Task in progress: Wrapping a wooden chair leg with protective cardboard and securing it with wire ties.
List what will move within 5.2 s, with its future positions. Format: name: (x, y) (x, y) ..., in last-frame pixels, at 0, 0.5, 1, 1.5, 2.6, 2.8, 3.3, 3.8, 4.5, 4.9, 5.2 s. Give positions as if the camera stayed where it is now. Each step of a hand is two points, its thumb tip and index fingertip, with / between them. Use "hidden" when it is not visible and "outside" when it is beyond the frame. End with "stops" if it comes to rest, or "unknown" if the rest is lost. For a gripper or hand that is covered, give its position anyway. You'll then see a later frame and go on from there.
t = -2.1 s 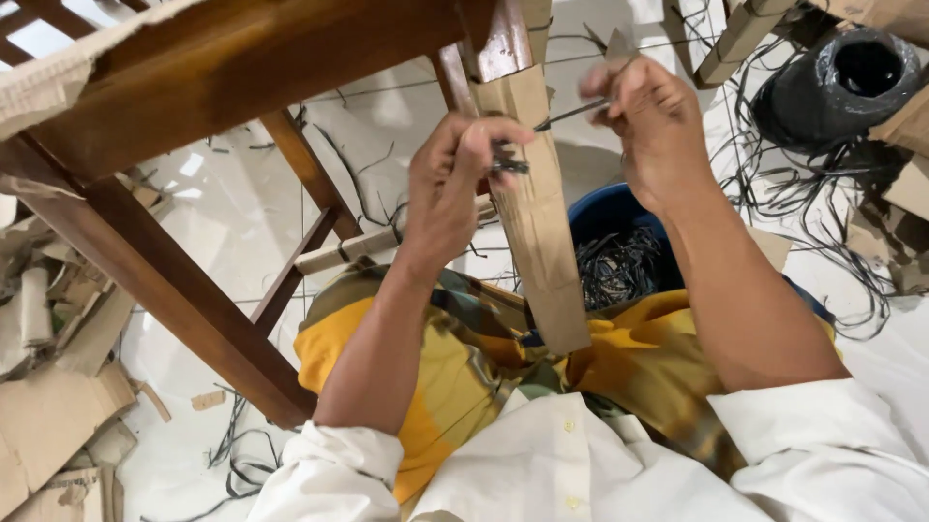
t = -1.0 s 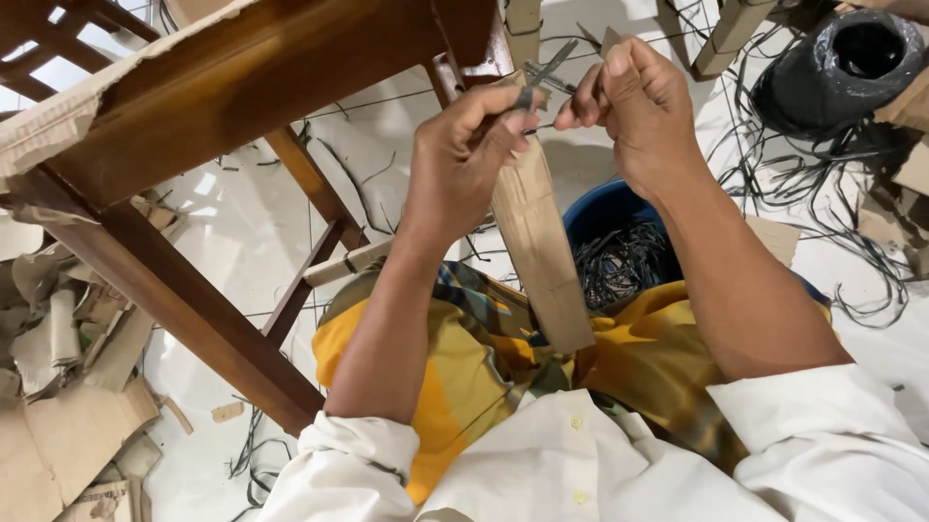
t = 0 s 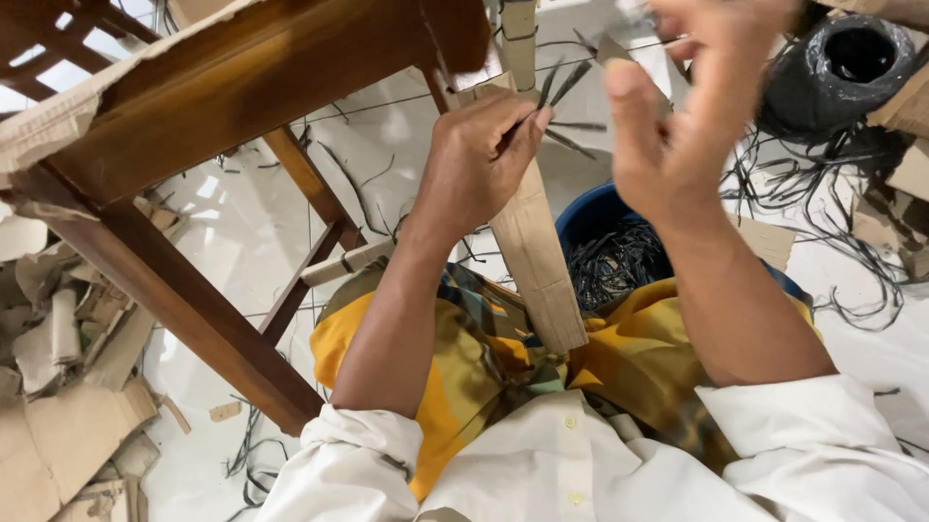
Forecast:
black plastic tie strip: (556, 116) (539, 121) (530, 126) (511, 136) (507, 139) (510, 128) (509, 141) (503, 146) (496, 143) stops
left hand: (546, 116)/(521, 152) (535, 108)/(519, 146) (527, 104)/(512, 144) (510, 101)/(497, 144) (497, 140)/(492, 137) (494, 144)/(506, 145) (513, 141)/(504, 143) (476, 163)/(473, 169) (554, 254)/(522, 225) (556, 251)/(513, 221) (559, 252)/(519, 226)
right hand: (624, 65)/(645, 38) (569, 120)/(561, 117) (545, 141)/(547, 82) (524, 145)/(531, 131) (515, 131)/(523, 151) (517, 123)/(520, 150) (519, 120)/(527, 143) (536, 108)/(556, 136) (624, 202)/(621, 213) (607, 248)/(597, 230) (609, 227)/(609, 229)

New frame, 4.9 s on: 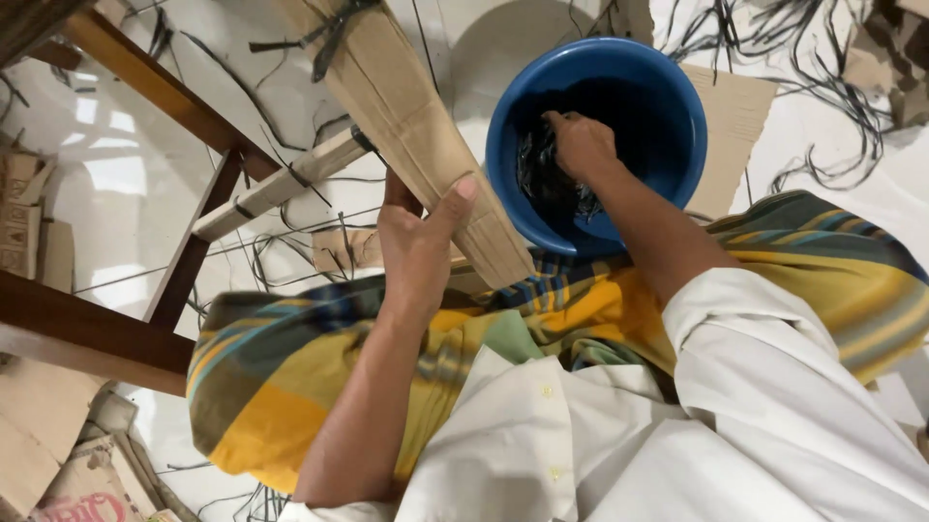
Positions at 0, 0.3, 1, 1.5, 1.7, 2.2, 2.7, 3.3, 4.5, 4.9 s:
black plastic tie strip: hidden hidden (624, 77) (514, 134) (480, 118) (311, 141) (411, 128) (434, 172) (432, 164) (437, 159)
left hand: (476, 185)/(422, 141) (477, 188)/(433, 145) (381, 178)/(415, 156) (436, 189)/(457, 192) (400, 184)/(397, 158) (325, 136)/(351, 130) (413, 178)/(401, 133) (443, 193)/(450, 161) (418, 189)/(375, 138) (447, 182)/(437, 169)
right hand: (562, 138)/(550, 116) (563, 111)/(563, 113) (628, 88)/(632, 59) (520, 118)/(515, 131) (468, 123)/(451, 124) (474, 131)/(465, 134) (478, 162)/(477, 169) (445, 180)/(452, 176) (457, 163)/(465, 170) (452, 152)/(462, 167)

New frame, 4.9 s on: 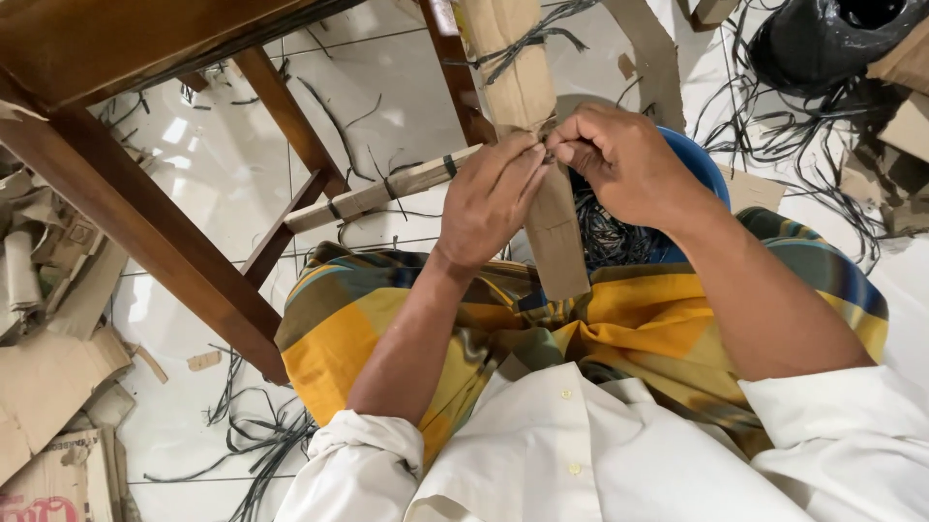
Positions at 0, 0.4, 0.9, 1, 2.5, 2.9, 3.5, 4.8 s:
black plastic tie strip: (547, 145) (540, 159) (537, 161) (537, 162) (534, 163) (535, 161) (542, 167) (539, 159)
left hand: (550, 166)/(546, 151) (552, 169)/(537, 155) (544, 164)/(534, 165) (543, 164)/(533, 164) (544, 180)/(533, 168) (549, 170)/(532, 170) (530, 186)/(534, 193) (508, 182)/(506, 199)
right hand: (562, 139)/(564, 154) (563, 141)/(566, 156) (563, 141)/(568, 159) (564, 141)/(568, 160) (551, 159)/(561, 164) (547, 158)/(562, 167) (569, 150)/(575, 152) (583, 137)/(589, 150)

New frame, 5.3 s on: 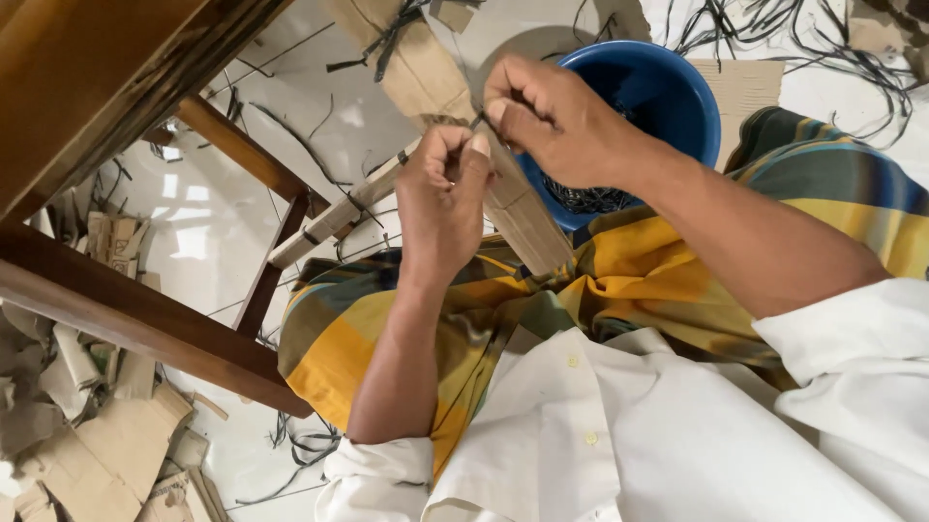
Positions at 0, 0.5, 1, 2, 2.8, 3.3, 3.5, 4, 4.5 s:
black plastic tie strip: (476, 122) (468, 133) (467, 144) stops
thin black plastic tie strip: hidden hidden hidden hidden (657, 72) (538, 172) (533, 177) (526, 205) (513, 224)
left hand: (481, 147)/(485, 162) (440, 162)/(442, 180) (457, 191)/(454, 203) (538, 225)/(525, 204) (535, 225)/(523, 208) (495, 203)/(505, 217) (495, 192)/(507, 202) (493, 219)/(497, 206) (528, 215)/(535, 211)
right hand: (485, 110)/(502, 123) (511, 92)/(515, 98) (546, 76)/(550, 83) (601, 155)/(589, 134) (649, 33)/(648, 47) (535, 172)/(525, 170) (518, 193)/(500, 194) (584, 189)/(583, 205) (515, 216)/(525, 211)

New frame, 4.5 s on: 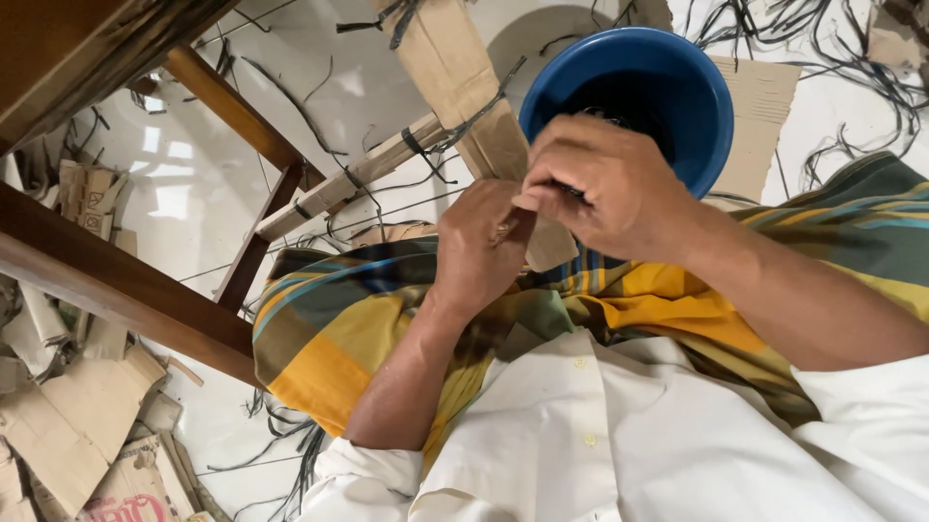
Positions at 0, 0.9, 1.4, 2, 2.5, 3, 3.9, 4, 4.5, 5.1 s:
thin black plastic tie strip: (517, 206) (499, 194) (521, 198) (503, 191) (518, 205) (504, 200) (506, 193) (509, 192) (519, 199) (510, 192)
left hand: (532, 198)/(540, 195) (474, 171)/(460, 148) (525, 211)/(517, 209) (465, 161)/(486, 181) (543, 209)/(517, 191) (486, 178)/(495, 180) (489, 166)/(492, 171) (486, 165)/(488, 173) (539, 209)/(515, 202) (544, 216)/(519, 191)

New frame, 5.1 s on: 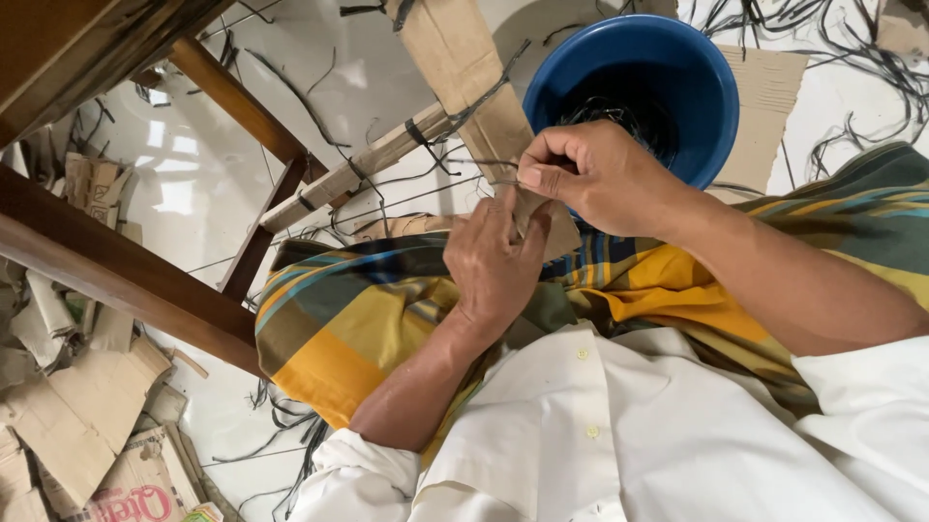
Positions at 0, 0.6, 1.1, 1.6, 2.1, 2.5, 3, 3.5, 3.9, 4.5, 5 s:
thin black plastic tie strip: (508, 180) (514, 189) (511, 178) (529, 162) (521, 172) (517, 175) (514, 182) (525, 185) (538, 190) (540, 175) (540, 175)
blue plastic bucket: (630, 116) (630, 116) (630, 116) (630, 116) (630, 116) (630, 116) (630, 116) (630, 116) (630, 116) (626, 119) (579, 138)
left hand: (543, 205)/(518, 179) (522, 197)/(520, 189) (479, 199)/(492, 229) (449, 190)/(466, 217) (436, 184)/(442, 219) (362, 175)/(402, 195) (494, 206)/(495, 228) (554, 207)/(568, 194) (583, 202)/(585, 192) (621, 260)/(576, 280) (583, 307)/(558, 302)
right hand: (522, 174)/(525, 194) (525, 172)/(526, 185) (530, 140)/(564, 159) (586, 111)/(587, 148) (584, 72)/(591, 111) (639, 33)/(628, 64) (622, 85)/(578, 97) (554, 121)/(549, 165) (551, 129)/(545, 173) (703, 48)/(726, 21) (659, 135)/(668, 121)

